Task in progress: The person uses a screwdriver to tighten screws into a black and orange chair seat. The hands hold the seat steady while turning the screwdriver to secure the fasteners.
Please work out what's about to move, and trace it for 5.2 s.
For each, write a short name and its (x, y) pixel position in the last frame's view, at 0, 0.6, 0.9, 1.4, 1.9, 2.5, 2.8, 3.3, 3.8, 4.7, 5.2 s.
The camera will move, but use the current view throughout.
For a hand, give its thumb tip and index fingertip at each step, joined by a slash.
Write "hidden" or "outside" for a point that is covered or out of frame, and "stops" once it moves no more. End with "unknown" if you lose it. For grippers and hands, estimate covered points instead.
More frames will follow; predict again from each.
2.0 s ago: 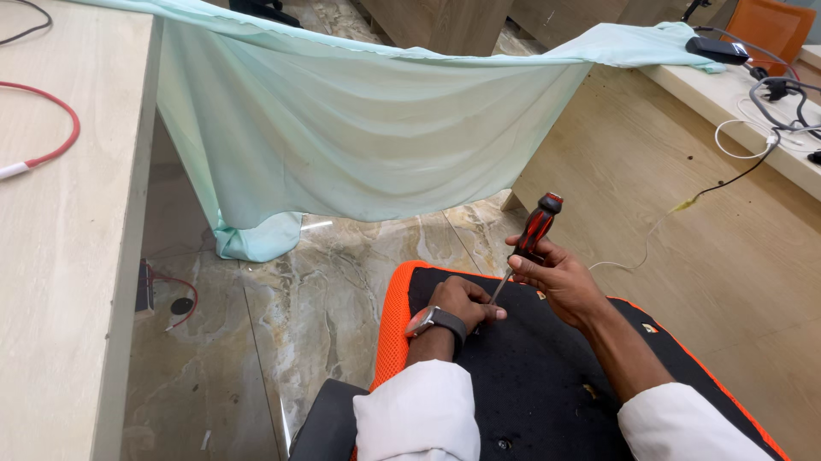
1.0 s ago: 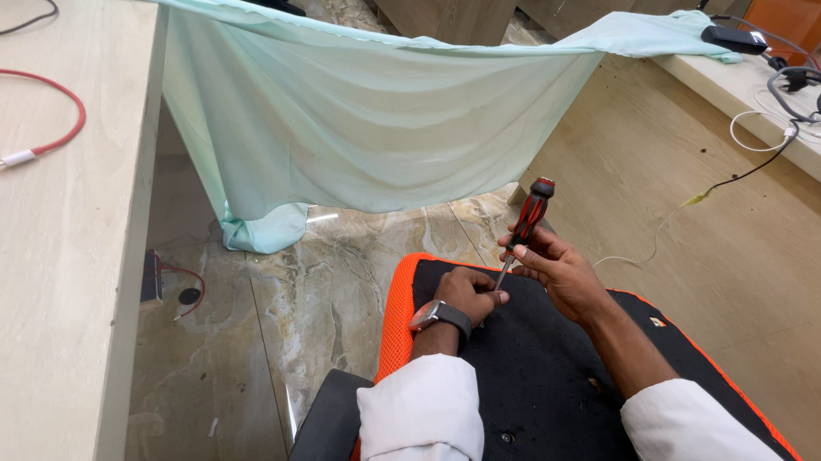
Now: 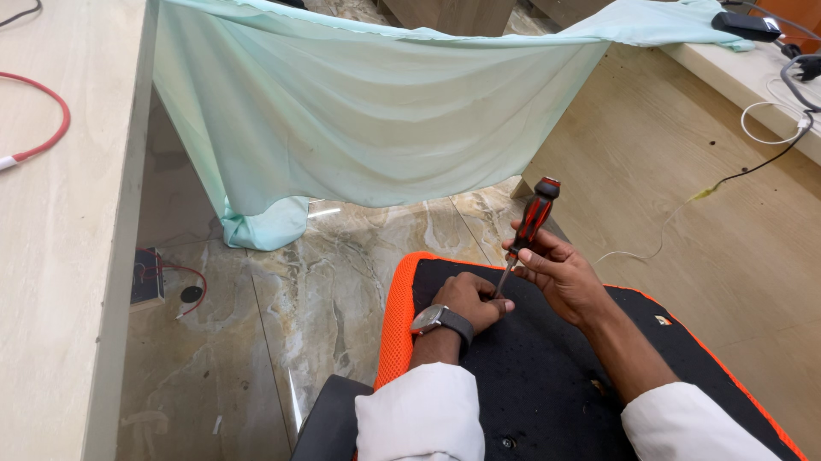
red and black screwdriver: (527, 228) (528, 228) (536, 231) (531, 231) (529, 229) (530, 228) (525, 227) (528, 229) (533, 228) (543, 237) (550, 229)
left hand: (510, 309)/(498, 303) (505, 297)/(501, 286) (507, 303)/(499, 291) (507, 300)/(504, 295) (513, 310)/(493, 300) (512, 296)/(506, 293) (506, 293)/(509, 289) (512, 309)/(496, 297) (509, 301)/(504, 293) (491, 319)/(496, 303) (489, 312)/(485, 289)
right hand: (525, 253)/(515, 227) (527, 253)/(516, 225) (519, 253)/(514, 230) (519, 253)/(509, 236) (520, 250)/(509, 238) (517, 251)/(506, 240) (525, 255)/(509, 233) (525, 255)/(511, 236) (523, 251)/(515, 232) (531, 257)/(520, 234) (542, 240)/(537, 235)

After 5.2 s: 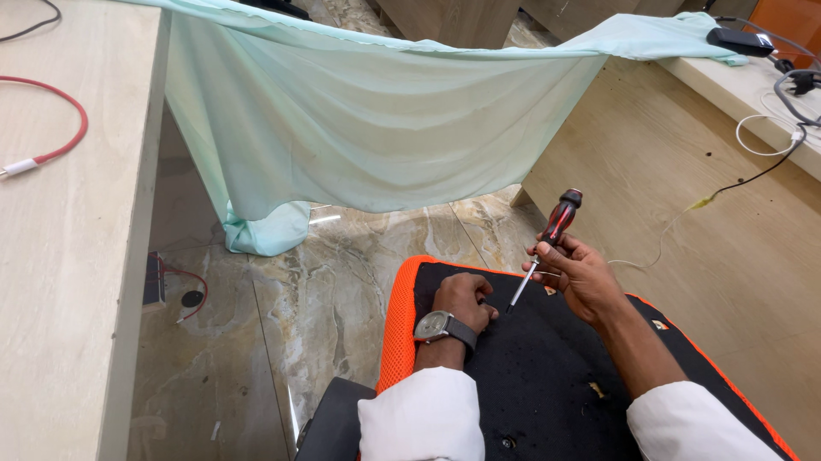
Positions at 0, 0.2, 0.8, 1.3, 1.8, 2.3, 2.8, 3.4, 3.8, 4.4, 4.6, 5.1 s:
red and black screwdriver: (552, 234) (558, 237) (550, 238) (555, 242) (556, 241) (542, 236) (547, 239) (540, 236) (537, 237) (540, 236) (536, 234) (532, 233)
left hand: (490, 316)/(486, 293) (491, 317)/(492, 293) (497, 330)/(495, 311) (500, 322)/(492, 310) (498, 322)/(497, 305) (494, 318)/(501, 302) (500, 321)/(498, 300) (504, 306)/(504, 302) (509, 305)/(503, 297) (508, 300)/(500, 293) stops
right hand: (544, 245)/(539, 240) (547, 247)/(542, 235) (541, 254)/(538, 240) (545, 263)/(535, 238) (542, 264)/(534, 237) (523, 256)/(522, 239) (525, 261)/(532, 237) (513, 260)/(519, 240) (521, 267)/(520, 238) (516, 263)/(518, 234) (533, 258)/(520, 237) (532, 261)/(521, 236)

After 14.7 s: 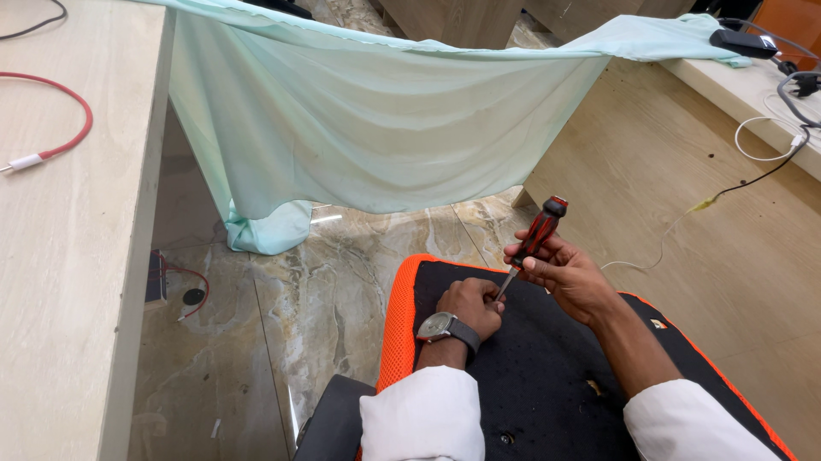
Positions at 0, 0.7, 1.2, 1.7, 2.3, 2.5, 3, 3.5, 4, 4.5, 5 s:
red and black screwdriver: (532, 241) (538, 244) (538, 245) (537, 247) (536, 247) (535, 243) (545, 257) (545, 258) (542, 254) (548, 251) (541, 241)
left hand: (501, 306)/(503, 302) (512, 307)/(501, 299) (508, 307)/(503, 303) (510, 310)/(501, 305) (506, 311)/(503, 305) (504, 306)/(505, 299) (496, 309)/(495, 298) (484, 310)/(491, 302) (508, 311)/(494, 309) (496, 303)/(495, 303) (499, 300)/(498, 300)
right hand: (528, 262)/(520, 236) (522, 259)/(517, 246) (521, 263)/(517, 251) (519, 274)/(518, 256) (513, 270)/(517, 259) (513, 276)/(510, 257) (513, 287)/(512, 263) (520, 286)/(514, 259) (520, 280)/(513, 254) (536, 269)/(524, 249) (522, 261)/(518, 252)

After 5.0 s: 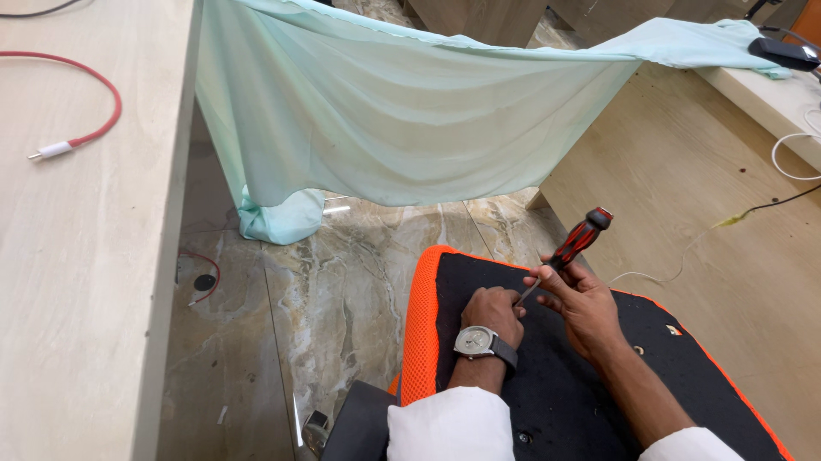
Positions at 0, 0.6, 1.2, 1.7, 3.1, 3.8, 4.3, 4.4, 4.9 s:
right hand: (547, 270)/(542, 260) (549, 271)/(549, 262) (540, 287)/(544, 271) (535, 295)/(531, 272) (527, 300)/(523, 292) (544, 289)/(539, 264) (537, 285)/(538, 277) (535, 283)/(542, 275) (542, 280)/(539, 263)

